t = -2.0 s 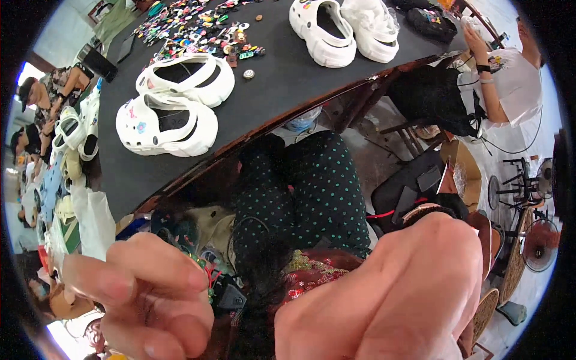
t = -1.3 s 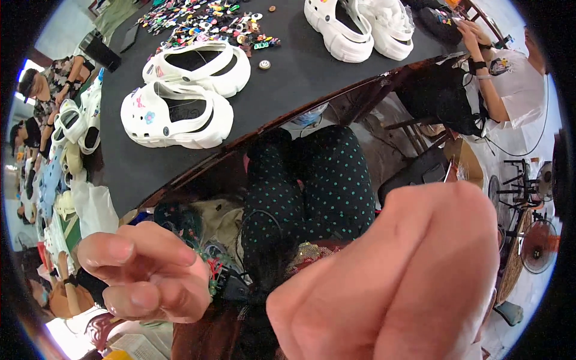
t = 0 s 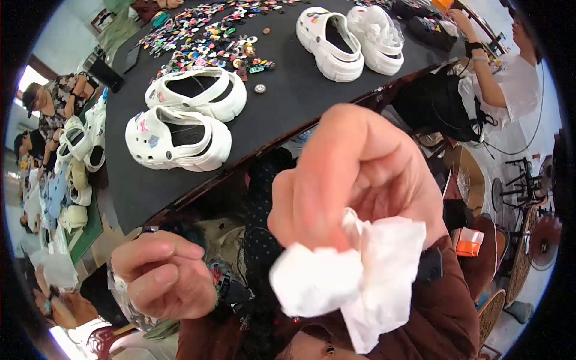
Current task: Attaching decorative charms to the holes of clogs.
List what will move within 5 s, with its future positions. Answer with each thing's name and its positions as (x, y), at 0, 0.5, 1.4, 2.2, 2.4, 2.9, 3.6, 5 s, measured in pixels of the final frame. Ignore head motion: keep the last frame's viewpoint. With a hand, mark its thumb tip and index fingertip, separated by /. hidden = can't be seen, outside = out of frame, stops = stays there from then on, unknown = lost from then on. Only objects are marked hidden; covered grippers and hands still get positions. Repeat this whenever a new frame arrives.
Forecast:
crumpled white tissue: (351, 274) (310, 299) (243, 327) hidden hidden hidden hidden hidden
white clog with pink and pale blue charms: (177, 140) (177, 140) (177, 140) (177, 140) (177, 140) (177, 140) (173, 141) (138, 167)
white clog with round blue pinwheel charm: (196, 93) (196, 93) (196, 93) (196, 93) (196, 93) (196, 93) (196, 93) (193, 151)
left hand: (188, 270)/(164, 266) (220, 225)/(201, 230) (206, 218)/(189, 217) (213, 154)/(203, 153) (216, 152)/(204, 150) (223, 166)/(200, 137) (225, 171)/(210, 155) (189, 187)/(179, 170)
right hand: (397, 264)/(336, 253) outside/(418, 359) (296, 226)/(288, 220) (479, 252)/(481, 252) (466, 258)/(466, 261) (365, 243)/(375, 240) (259, 99)/(226, 66) (196, 234)/(173, 225)

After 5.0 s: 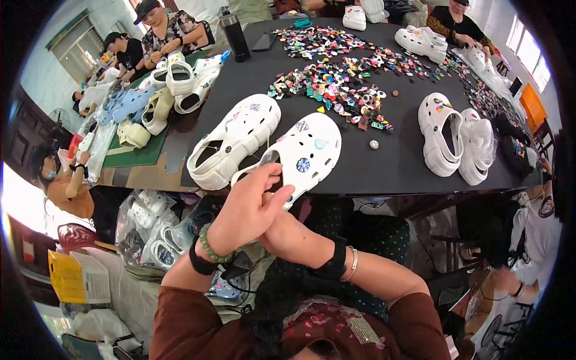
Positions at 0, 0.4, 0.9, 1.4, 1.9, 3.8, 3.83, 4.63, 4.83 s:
left hand: (284, 190)/(281, 170) (274, 157)/(291, 160) (289, 138)/(292, 146) (302, 138)/(315, 134) (299, 149)/(302, 146) (292, 148)/(305, 148) (294, 148)/(308, 149) (310, 156)/(317, 152) (305, 146)/(317, 152)
right hand: (258, 228)/(245, 209) (272, 242)/(262, 223) (335, 200)/(325, 191) (385, 147)/(387, 139) (396, 103)/(385, 90) (308, 153)/(312, 148) (310, 153)/(314, 148) (318, 158)/(309, 123) (324, 197)/(309, 142)

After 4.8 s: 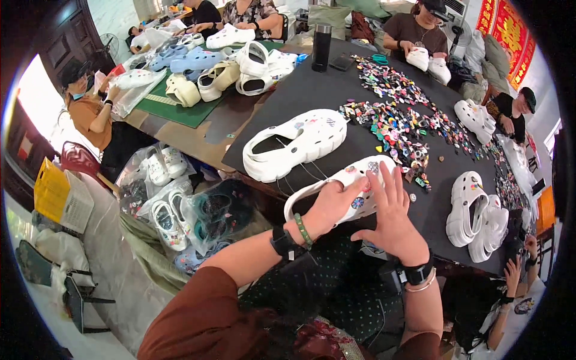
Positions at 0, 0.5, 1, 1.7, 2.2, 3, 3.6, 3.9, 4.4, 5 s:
white clog with pink and pale blue charms: (295, 144) (307, 140) (306, 133) (312, 124) (317, 121) (320, 120) (345, 119) (343, 121) stops
white clog with round blue pinwheel charm: (347, 192) (337, 189) (333, 180) (338, 180) (336, 179) (337, 180) (337, 177) (344, 175) stops
left hand: (364, 178)/(368, 187) (298, 133)/(291, 132) (301, 106)/(299, 126) (297, 108)/(301, 117) (301, 109)/(307, 109) (315, 109)/(322, 111) (355, 120)/(351, 127) (350, 122)/(344, 131) (347, 123)/(340, 133) (346, 125)/(337, 136)
right hand: (360, 228)/(369, 175) (357, 215)/(372, 167) (344, 206)/(378, 169) (348, 210)/(374, 170) (346, 210)/(374, 170) (343, 208)/(373, 171) (336, 205)/(368, 171) (342, 204)/(371, 170) (411, 164)/(412, 161) (397, 135)/(397, 130)

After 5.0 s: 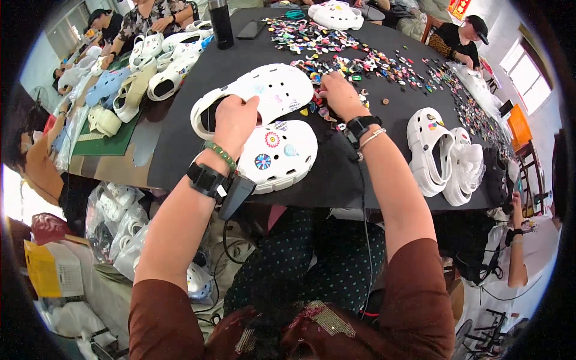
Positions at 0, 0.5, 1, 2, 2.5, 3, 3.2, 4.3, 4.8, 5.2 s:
left hand: (256, 98)/(251, 113) (258, 98)/(254, 114) (259, 99)/(255, 114) (265, 102)/(258, 115) (260, 100)/(256, 113) (261, 100)/(256, 113) (260, 102)/(255, 115) (251, 98)/(247, 111) (234, 109)/(232, 109) (208, 158)/(210, 100)
right hand: (324, 89)/(323, 84) (311, 73)/(314, 70) (291, 83)/(288, 79) (285, 95)/(288, 65) (284, 88)/(288, 82) (284, 87)/(296, 61) (281, 89)/(296, 56) (323, 136)/(329, 119) (318, 157)/(318, 149) (316, 157)/(316, 149)

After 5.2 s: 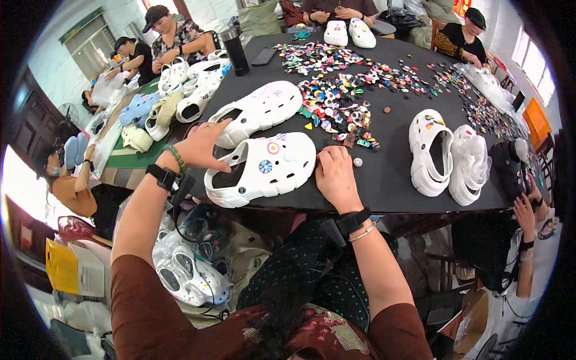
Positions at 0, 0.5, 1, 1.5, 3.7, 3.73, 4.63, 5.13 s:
white clog with pink and pale blue charms: (256, 112) (258, 110) (254, 119) (203, 95) hidden hidden hidden hidden
white clog with round blue pinwheel charm: (261, 168) (255, 159) (251, 170) (200, 122) hidden hidden hidden hidden
white clog with rainbow charm: (430, 151) (430, 151) (430, 151) (430, 151) (418, 144) (423, 141) (429, 149) (435, 157)
white clog stuffed with clear plastic: (469, 165) (469, 165) (469, 165) (469, 165) (450, 133) (455, 129) (466, 165) (479, 173)
pair of white clogs in a clear bag: (193, 274) (193, 274) (193, 274) (193, 274) (193, 274) (193, 274) (196, 270) (199, 255)
left hand: (226, 169)/(228, 119) (228, 152)/(224, 140) (237, 159)/(228, 155) (185, 121)/(178, 119) (238, 168)/(238, 162) (244, 169)/(245, 162) (183, 250)/(167, 245) (162, 239)/(159, 242)
right hand: (321, 166)/(320, 159) (322, 166)/(322, 159) (326, 163)/(324, 160) (327, 164)/(326, 160) (439, 150)/(450, 146) (448, 149)/(457, 145) (467, 117)/(465, 108) (471, 154)/(481, 138)

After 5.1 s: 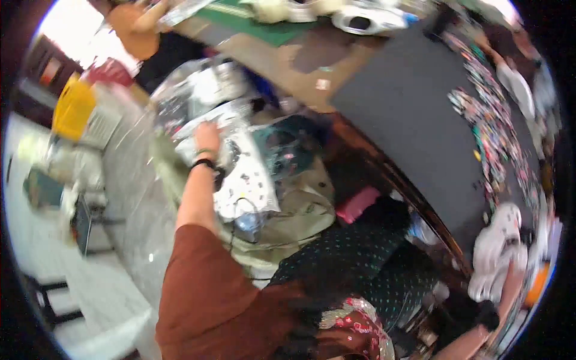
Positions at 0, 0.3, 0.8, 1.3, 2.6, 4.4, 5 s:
white clog with rainbow charm: (497, 238) (490, 224) (491, 229) (490, 226) (433, 128) (449, 149) (411, 136)
white clog stuffed with clear plastic: (502, 272) (496, 261) (497, 271) (497, 268) (474, 176) (481, 149) (444, 117)
pair of white clogs in a clear bag: (236, 166) (213, 167) (212, 166) (224, 164) (185, 164) hidden (529, 229)
left hand: (203, 130)/(197, 131) (195, 126)/(188, 125) (199, 123)/(193, 125) (217, 113)/(211, 116) (114, 153)/(118, 152) (442, 172)/(455, 149) (415, 178)/(416, 149)
right hand: (511, 258)/(521, 254) (497, 252)/(513, 255) (485, 287)/(494, 284) (501, 251)/(515, 228) (483, 145)/(471, 124) unknown

